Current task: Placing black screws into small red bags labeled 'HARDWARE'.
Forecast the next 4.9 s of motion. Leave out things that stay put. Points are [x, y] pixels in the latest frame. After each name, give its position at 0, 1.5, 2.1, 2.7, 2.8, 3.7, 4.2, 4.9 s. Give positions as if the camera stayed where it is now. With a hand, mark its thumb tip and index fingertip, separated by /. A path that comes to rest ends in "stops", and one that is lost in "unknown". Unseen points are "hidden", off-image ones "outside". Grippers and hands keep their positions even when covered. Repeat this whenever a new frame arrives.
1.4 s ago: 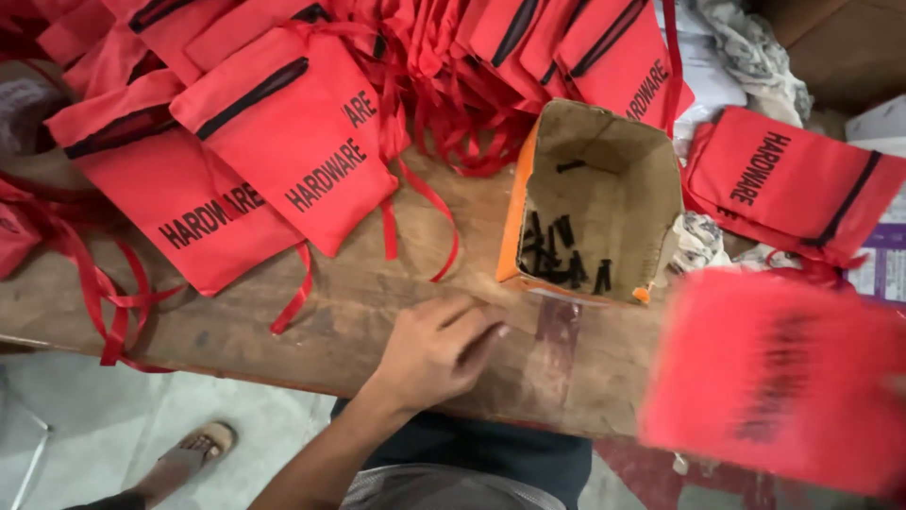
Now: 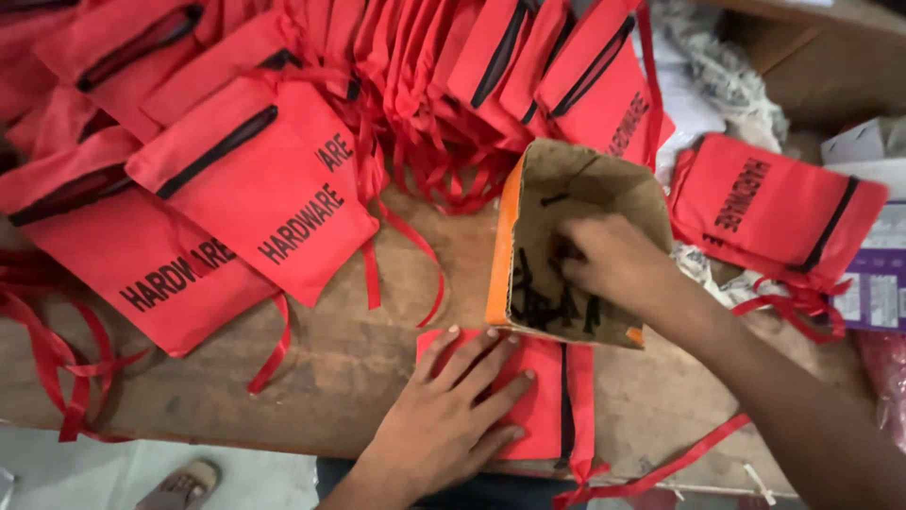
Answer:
handful of black screws: hidden hidden hidden [591, 224] [591, 229] [561, 262] [559, 260] [554, 257]
left hand: [519, 433]/[522, 375] [503, 424]/[511, 365] [503, 425]/[510, 366] [505, 423]/[510, 366] [501, 423]/[508, 365] [501, 432]/[510, 370] [507, 436]/[512, 376] [510, 439]/[516, 380]
right hand: [562, 271]/[560, 252] [547, 299]/[548, 277] [563, 225]/[540, 194] [585, 216]/[568, 212] [596, 209]/[583, 209] [536, 279]/[552, 270] [520, 292]/[521, 275] [577, 245]/[548, 260]

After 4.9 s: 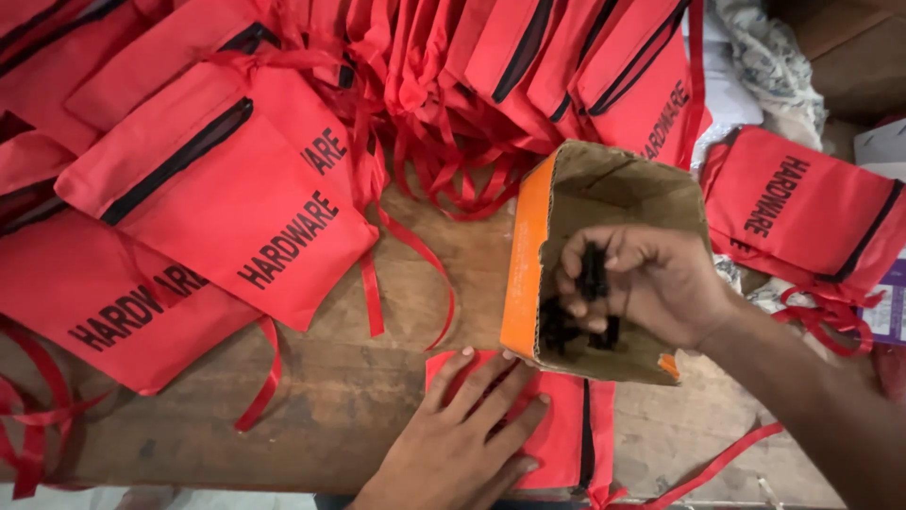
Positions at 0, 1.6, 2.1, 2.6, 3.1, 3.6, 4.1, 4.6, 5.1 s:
handful of black screws: [592, 272] hidden [694, 446] [647, 451] [624, 447] [617, 449] [626, 454] stops
left hand: [534, 467]/[540, 403] [536, 485]/[544, 426] [585, 448]/[628, 421] [587, 395]/[639, 374] [577, 399]/[635, 368] [569, 401]/[627, 373] [572, 409]/[633, 371] [580, 409]/[644, 377] [607, 457]/[646, 374]

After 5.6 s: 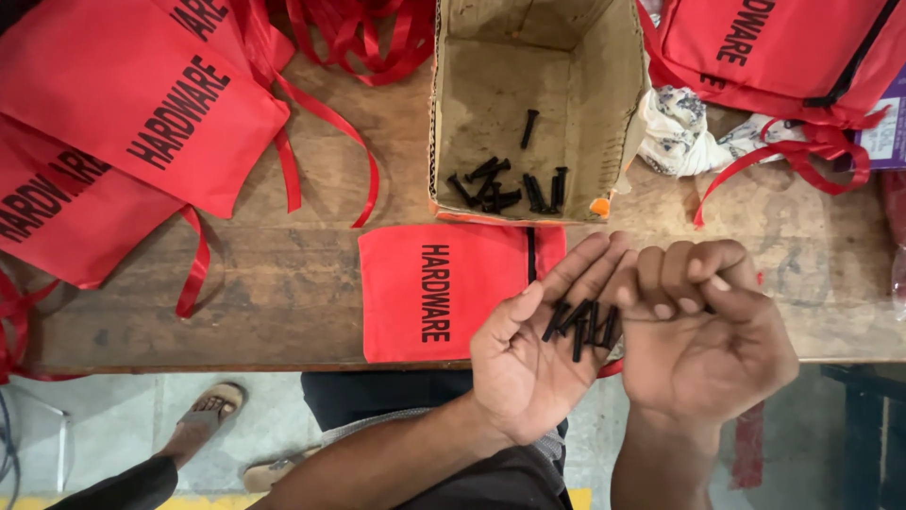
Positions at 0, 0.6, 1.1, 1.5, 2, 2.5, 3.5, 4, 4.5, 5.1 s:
handful of black screws: [583, 324] [578, 320] [542, 331] [558, 326] [571, 317] [567, 319] [562, 321] [570, 321] [574, 326] [561, 319]
left hand: [531, 286]/[603, 241] [528, 275]/[603, 236] [544, 278]/[612, 249] [535, 272]/[606, 238] [526, 265]/[609, 252] [536, 269]/[603, 233] [530, 271]/[598, 225] [530, 271]/[601, 224] [542, 277]/[608, 230] [524, 268]/[594, 224]
right hand: [724, 289]/[697, 290] [701, 315]/[710, 283] [560, 350]/[529, 285] [578, 342]/[580, 301] [569, 333]/[554, 301] [609, 339]/[588, 315] [536, 355]/[582, 306] [541, 381]/[577, 343] [518, 380]/[558, 328] [542, 388]/[582, 347]

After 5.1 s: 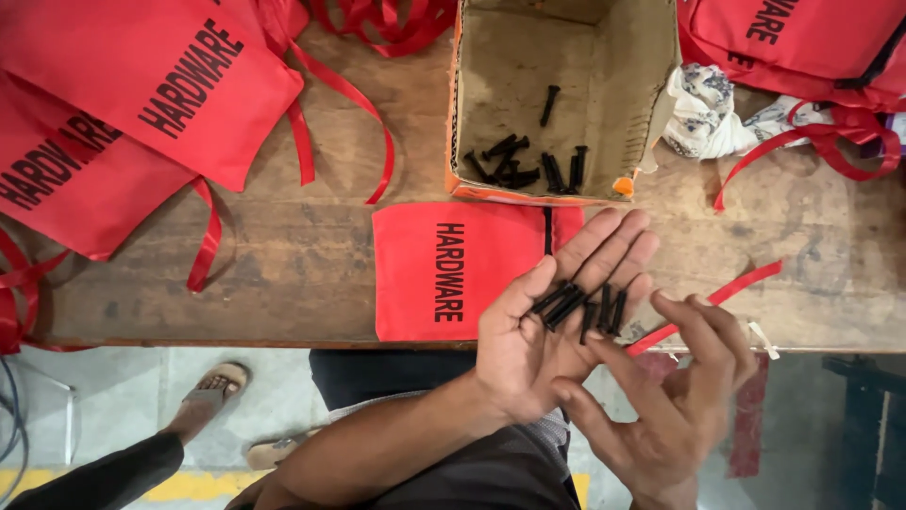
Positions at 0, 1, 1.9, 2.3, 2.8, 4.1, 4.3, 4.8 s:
red HARDWARE zip bag: [476, 272] [476, 272] [476, 272] [476, 272] [476, 272] [525, 263] [518, 263] [579, 307]
handful of black screws: [580, 307] [588, 312] [593, 315] [629, 314] [664, 313] hidden hidden hidden
left hand: [545, 255]/[618, 213] [551, 260]/[624, 214] [559, 265]/[635, 219] [695, 350]/[705, 282] [551, 284]/[538, 273] [558, 312]/[552, 302] [534, 307]/[520, 296] [549, 363]/[539, 346]
right hand: [557, 378]/[600, 337] [765, 363]/[731, 290] [733, 339]/[670, 270] [697, 330]/[640, 264] [728, 276]/[648, 257] [685, 199]/[527, 214] [681, 241]/[541, 235] [539, 433]/[560, 356]

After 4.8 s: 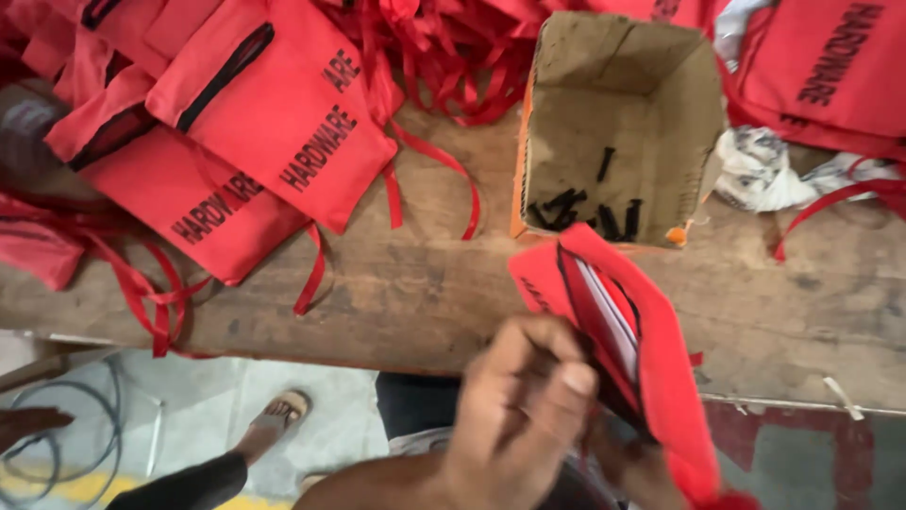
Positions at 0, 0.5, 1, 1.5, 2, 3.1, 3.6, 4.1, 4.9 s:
red HARDWARE zip bag: [616, 340] [658, 177] [699, 19] stops
red HARDWARE zip bag: [841, 60] [841, 60] [841, 60] outside hidden [504, 291] stops
left hand: [574, 373]/[568, 361] [547, 339]/[539, 323] [582, 366]/[584, 346] [588, 365]/[585, 347] [567, 351]/[559, 326] [458, 271]/[437, 235] [457, 268]/[428, 233] stops

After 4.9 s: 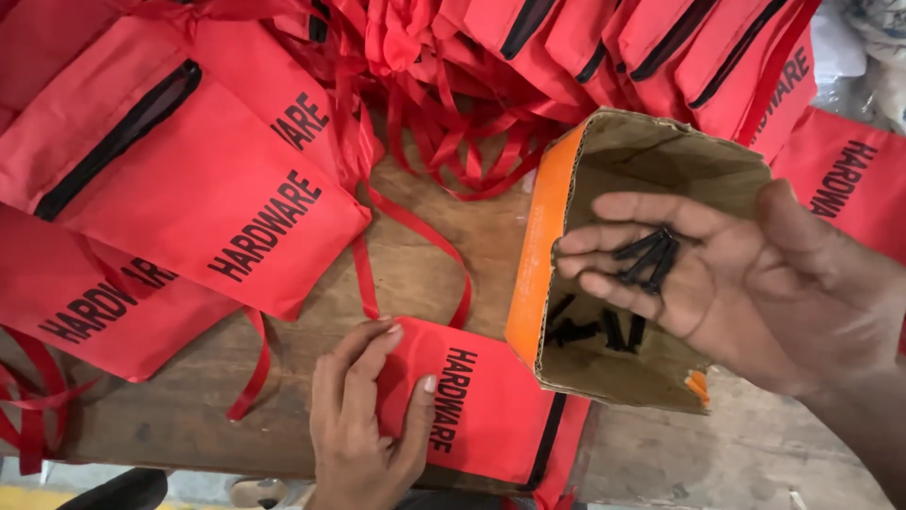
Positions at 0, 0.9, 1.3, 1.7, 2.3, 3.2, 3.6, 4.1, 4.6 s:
handful of black screws: [647, 258] hidden hidden hidden hidden [557, 489] [586, 464] [600, 463] [593, 460]
left hand: [425, 377]/[391, 329] [434, 369]/[399, 322] [432, 370]/[396, 322] [433, 371]/[397, 322] [431, 375]/[397, 326] [509, 467]/[576, 416] [496, 438]/[560, 398] [484, 436]/[563, 397] [522, 475]/[565, 389]
right hand: [776, 176]/[597, 207] [625, 332]/[608, 300] [597, 332]/[574, 305] [605, 329]/[587, 298] [590, 302]/[571, 278] outside/[562, 468] [746, 433]/[618, 409] [807, 460]/[627, 393] [797, 477]/[630, 395]

